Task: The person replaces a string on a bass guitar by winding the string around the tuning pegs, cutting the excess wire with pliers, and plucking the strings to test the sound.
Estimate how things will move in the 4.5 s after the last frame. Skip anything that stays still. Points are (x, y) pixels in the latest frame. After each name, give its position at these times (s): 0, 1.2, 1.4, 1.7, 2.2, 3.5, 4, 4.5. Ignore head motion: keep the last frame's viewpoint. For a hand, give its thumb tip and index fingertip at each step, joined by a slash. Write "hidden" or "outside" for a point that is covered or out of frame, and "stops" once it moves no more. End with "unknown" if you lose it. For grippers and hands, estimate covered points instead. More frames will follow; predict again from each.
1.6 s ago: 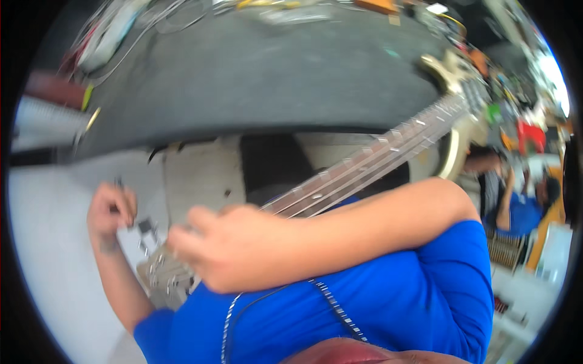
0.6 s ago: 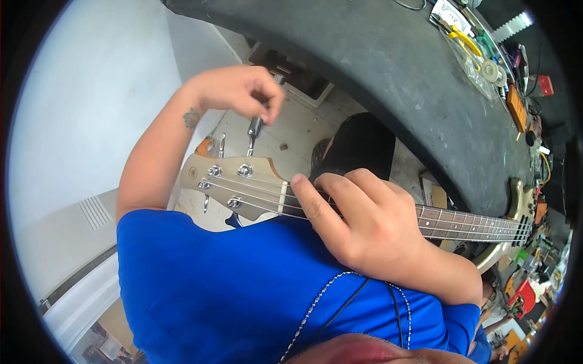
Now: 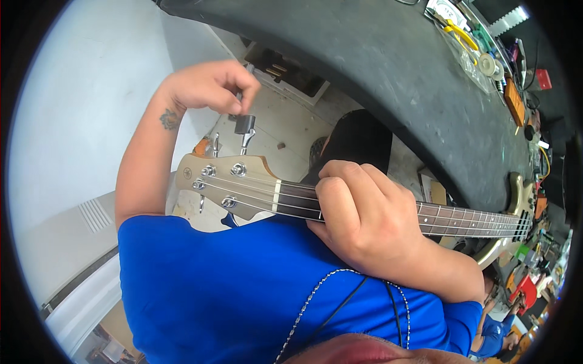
gold four-string bass guitar: (465, 223) (472, 209) (473, 209) (472, 203) (470, 202) (472, 148) (481, 127) (485, 139)
black string winder: (245, 114) (233, 81) (237, 83) (234, 87) (235, 85) outside (303, 72) (452, 132)
left hand: (239, 115)/(235, 112) (231, 123)/(233, 107) (229, 114)/(235, 103) (222, 123)/(232, 116) (227, 124)/(227, 113) outside (305, 80)/(321, 64) (437, 121)/(462, 130)
right hand: (331, 203)/(339, 202) (297, 190)/(314, 181) (297, 191)/(315, 182) (295, 190)/(313, 181) (292, 184)/(309, 168) (350, 53)/(351, 38) (392, 57)/(413, 43) (497, 228)/(504, 230)

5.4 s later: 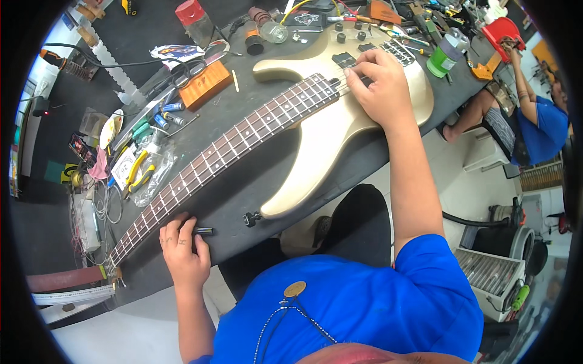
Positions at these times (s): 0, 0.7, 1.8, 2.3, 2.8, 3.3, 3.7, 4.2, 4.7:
gold four-string bass guitar: (260, 125) (260, 125) (262, 111) (270, 105) (246, 124) stops
black string winder: (199, 231) (198, 227) (179, 133) stops
left hand: (195, 238)/(192, 221) (194, 234)/(191, 220) (212, 174)/(194, 149) (217, 177)/(197, 151) (160, 226)/(138, 212) (132, 258)/(118, 258) (133, 257)/(116, 255) stops
right hand: (347, 75)/(352, 71) (359, 70)/(369, 79) (431, 79)/(434, 75) (424, 88)/(430, 76) (199, 231)/(174, 216) (163, 241)/(142, 232) (167, 238)/(142, 230) stops

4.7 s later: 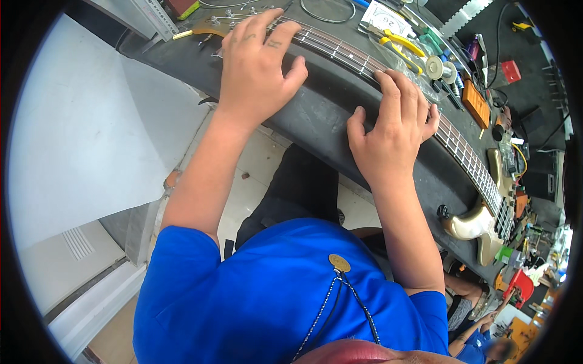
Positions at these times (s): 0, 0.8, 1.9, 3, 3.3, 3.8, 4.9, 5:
gold four-string bass guitar: (450, 136) (450, 136) (450, 136) (450, 136) (440, 158) (435, 166) (445, 173) (445, 172)
left hand: (298, 57)/(297, 26) (287, 55)/(288, 22) (224, 53)/(213, 51) (170, 95)/(173, 96) (151, 87)/(160, 101) (153, 94)/(151, 96) (161, 99)/(171, 103) (160, 98)/(175, 101)
right hand: (367, 112)/(380, 75) (365, 116)/(377, 77) (357, 135)/(361, 132) (314, 180)/(327, 172) (375, 138)/(384, 136) (377, 152)/(389, 147) (385, 151)/(406, 138) (384, 151)/(404, 137)

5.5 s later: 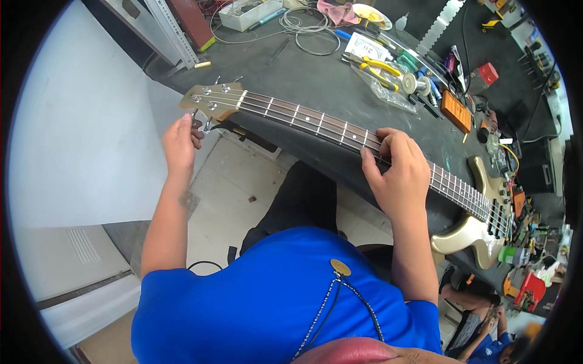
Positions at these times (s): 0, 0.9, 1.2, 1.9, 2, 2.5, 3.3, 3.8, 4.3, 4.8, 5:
gold four-string bass guitar: (443, 181) (429, 191) (434, 198) (435, 197) (436, 197) (437, 196) (424, 197) (429, 204) (435, 204) stops
left hand: (189, 117)/(196, 123) (201, 104)/(199, 100) (189, 113)/(179, 110) (187, 115)/(191, 113) (185, 114)/(188, 112) (211, 100)/(218, 97) (216, 108)/(217, 107) (218, 127)/(208, 132) (214, 128)/(211, 129) (219, 130)/(205, 131) (225, 131)/(203, 130)
right hand: (368, 152)/(382, 142) (353, 180)/(378, 162) (341, 186)/(364, 173) (337, 188)/(361, 174) (338, 188)/(361, 174) (337, 185)/(360, 174) (346, 195)/(369, 178) (352, 204)/(375, 185) (354, 203)/(374, 181) stops

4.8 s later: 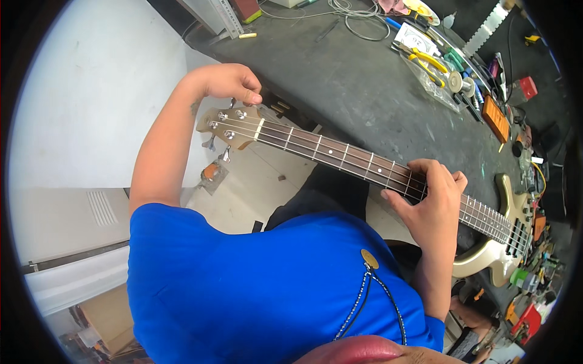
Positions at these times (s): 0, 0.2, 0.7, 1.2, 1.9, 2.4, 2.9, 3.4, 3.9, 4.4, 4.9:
gold four-string bass guitar: (466, 211) (467, 210) (471, 214) (449, 209) (439, 193) (432, 183) (446, 185) (456, 191) stops
left hand: (260, 104)/(244, 103) (265, 105)/(242, 102) (266, 103)/(241, 98) (253, 103)/(231, 96) (333, 138)/(357, 137) (316, 97)/(355, 98) (365, 76)/(393, 88) (369, 78)/(390, 89) (317, 84)/(320, 67) (324, 107)/(338, 71) (303, 135)/(351, 91)
right hand: (392, 195)/(415, 172) (393, 194)/(415, 171) (401, 200)/(419, 194) (428, 244)/(444, 249) (506, 273)/(506, 278) (513, 260)/(501, 269) (502, 288)/(492, 288) (509, 258)/(512, 257) (436, 216)/(451, 200) (414, 189)/(433, 159) (456, 226)/(469, 204)

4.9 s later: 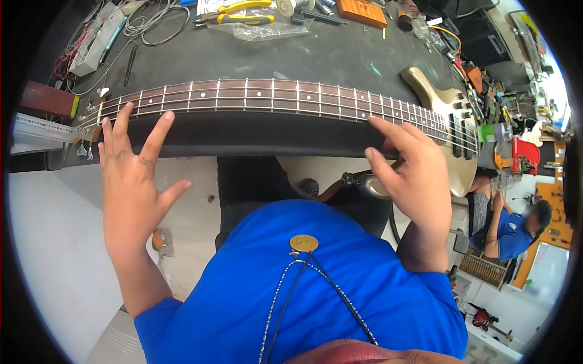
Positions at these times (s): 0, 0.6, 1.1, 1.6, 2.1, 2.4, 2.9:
left hand: (170, 181)/(168, 114) (174, 180)/(170, 109) (176, 182)/(171, 109) (176, 179)/(169, 109) (128, 125)/(107, 113) (133, 126)/(111, 117) (127, 123)/(105, 114)
right hand: (377, 151)/(377, 119) (379, 145)/(376, 121) (377, 142)/(374, 122) (377, 137)/(375, 120) (212, 166)/(189, 120) (218, 141)/(193, 105) (223, 130)/(205, 91)

